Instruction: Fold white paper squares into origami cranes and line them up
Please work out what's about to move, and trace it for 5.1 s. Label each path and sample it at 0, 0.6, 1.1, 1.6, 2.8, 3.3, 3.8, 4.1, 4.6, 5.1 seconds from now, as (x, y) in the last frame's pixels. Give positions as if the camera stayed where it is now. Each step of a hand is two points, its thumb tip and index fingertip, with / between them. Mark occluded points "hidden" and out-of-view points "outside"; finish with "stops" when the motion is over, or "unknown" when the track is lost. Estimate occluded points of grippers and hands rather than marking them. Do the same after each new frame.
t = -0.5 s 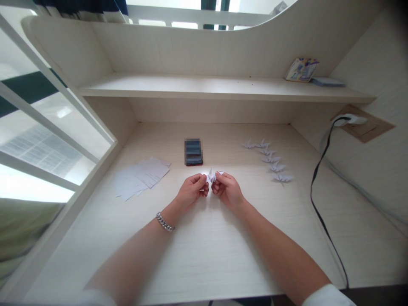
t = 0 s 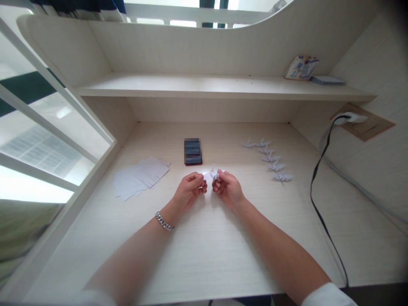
white origami crane: (213, 176) (212, 176) (211, 176) (210, 173) (245, 153) (246, 152) (248, 151) (249, 151) stops
left hand: (203, 177)/(201, 184) (203, 177)/(202, 182) (206, 177)/(204, 182) (206, 175)/(205, 181) (211, 183)/(210, 187) (212, 185)/(210, 189) stops
right hand: (219, 171)/(220, 180) (217, 173)/(218, 179) (217, 172)/(216, 180) (211, 179)/(212, 177) (249, 155)/(247, 155) unknown

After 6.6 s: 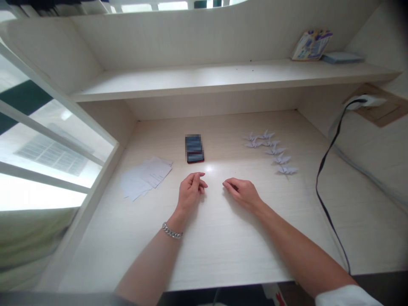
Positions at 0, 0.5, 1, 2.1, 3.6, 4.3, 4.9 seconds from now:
white paper square: (134, 185) (134, 185) (140, 178) (212, 196) (212, 203) (210, 202) (208, 203)
left hand: (200, 175)/(204, 176) (157, 173)/(151, 169) (150, 172)/(142, 170) (194, 192)/(193, 187) (206, 215)/(210, 210) (202, 204)/(202, 205) (201, 204)/(196, 198)
right hand: (226, 184)/(223, 187) (227, 186)/(223, 188) (227, 187)/(224, 189) (227, 191)/(227, 193) (225, 206)/(221, 206) (220, 198)/(220, 199) (221, 199)/(224, 199)

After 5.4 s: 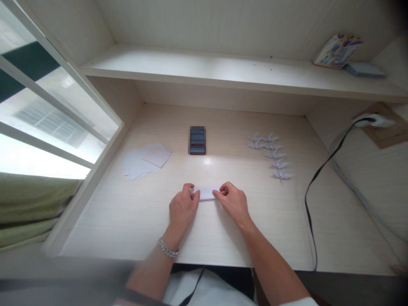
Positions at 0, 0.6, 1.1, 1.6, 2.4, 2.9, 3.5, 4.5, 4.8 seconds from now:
right hand: (218, 192)/(220, 193) (218, 191)/(220, 193) (218, 191)/(220, 193) (219, 191)/(221, 193) (218, 190)/(220, 193) (218, 190)/(220, 193) (218, 190)/(220, 193) (218, 190)/(220, 189) (214, 195)/(207, 194)

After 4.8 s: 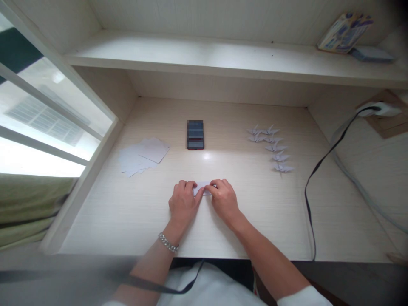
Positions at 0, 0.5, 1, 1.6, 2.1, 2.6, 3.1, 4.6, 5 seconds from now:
white paper square: (203, 186) (207, 188) (204, 188) (205, 190) (205, 189) (207, 188) (210, 190) stops
left hand: (202, 189)/(196, 187) (202, 190)/(196, 188) (194, 196)/(190, 193) (203, 213)/(206, 198) (200, 216)/(205, 199) (201, 195)/(200, 183) (204, 198)/(204, 185) (208, 196)/(208, 192) (208, 197)/(208, 195)
right hand: (213, 189)/(207, 189) (212, 210)/(213, 193) (198, 214)/(201, 195) (210, 212)/(211, 194) (203, 214)/(205, 197) (206, 214)/(205, 198) (219, 203)/(219, 190) (215, 187)/(211, 185) (213, 189)/(210, 186)

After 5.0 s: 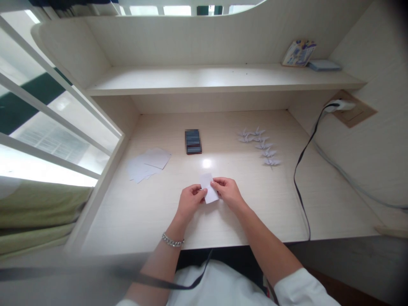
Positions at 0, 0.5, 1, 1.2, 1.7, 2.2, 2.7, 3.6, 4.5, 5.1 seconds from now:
white paper square: (208, 188) (207, 188) (206, 191) (208, 190) (209, 191) (209, 196) (208, 192) (212, 188) (205, 179) (204, 180)
left hand: (208, 190)/(208, 189) (206, 188)/(204, 190) (199, 183)/(198, 184) (201, 184)/(200, 185) (203, 185)/(201, 186) (206, 188)/(206, 188) (201, 185)/(201, 185) (198, 186)/(200, 185) (206, 173)/(206, 172) (205, 175)/(205, 172)
right hand: (212, 183)/(209, 182) (211, 185)/(209, 187) (216, 186)/(215, 190) (218, 183)/(217, 188) (217, 184)/(217, 188) (211, 189)/(209, 191) (221, 187)/(219, 187) (220, 178)/(219, 179) (212, 175)/(211, 173) (212, 177)/(212, 175)

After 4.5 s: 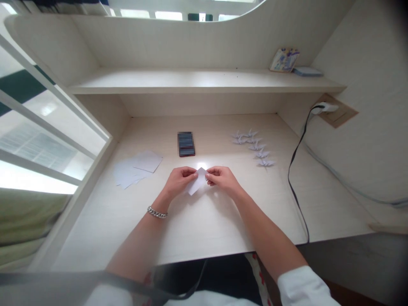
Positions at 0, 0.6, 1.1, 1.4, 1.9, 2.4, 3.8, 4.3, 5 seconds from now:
white paper square: (198, 181) (198, 183) (196, 183) (196, 181) (196, 184) (196, 186) (189, 180) (190, 185) (196, 188)

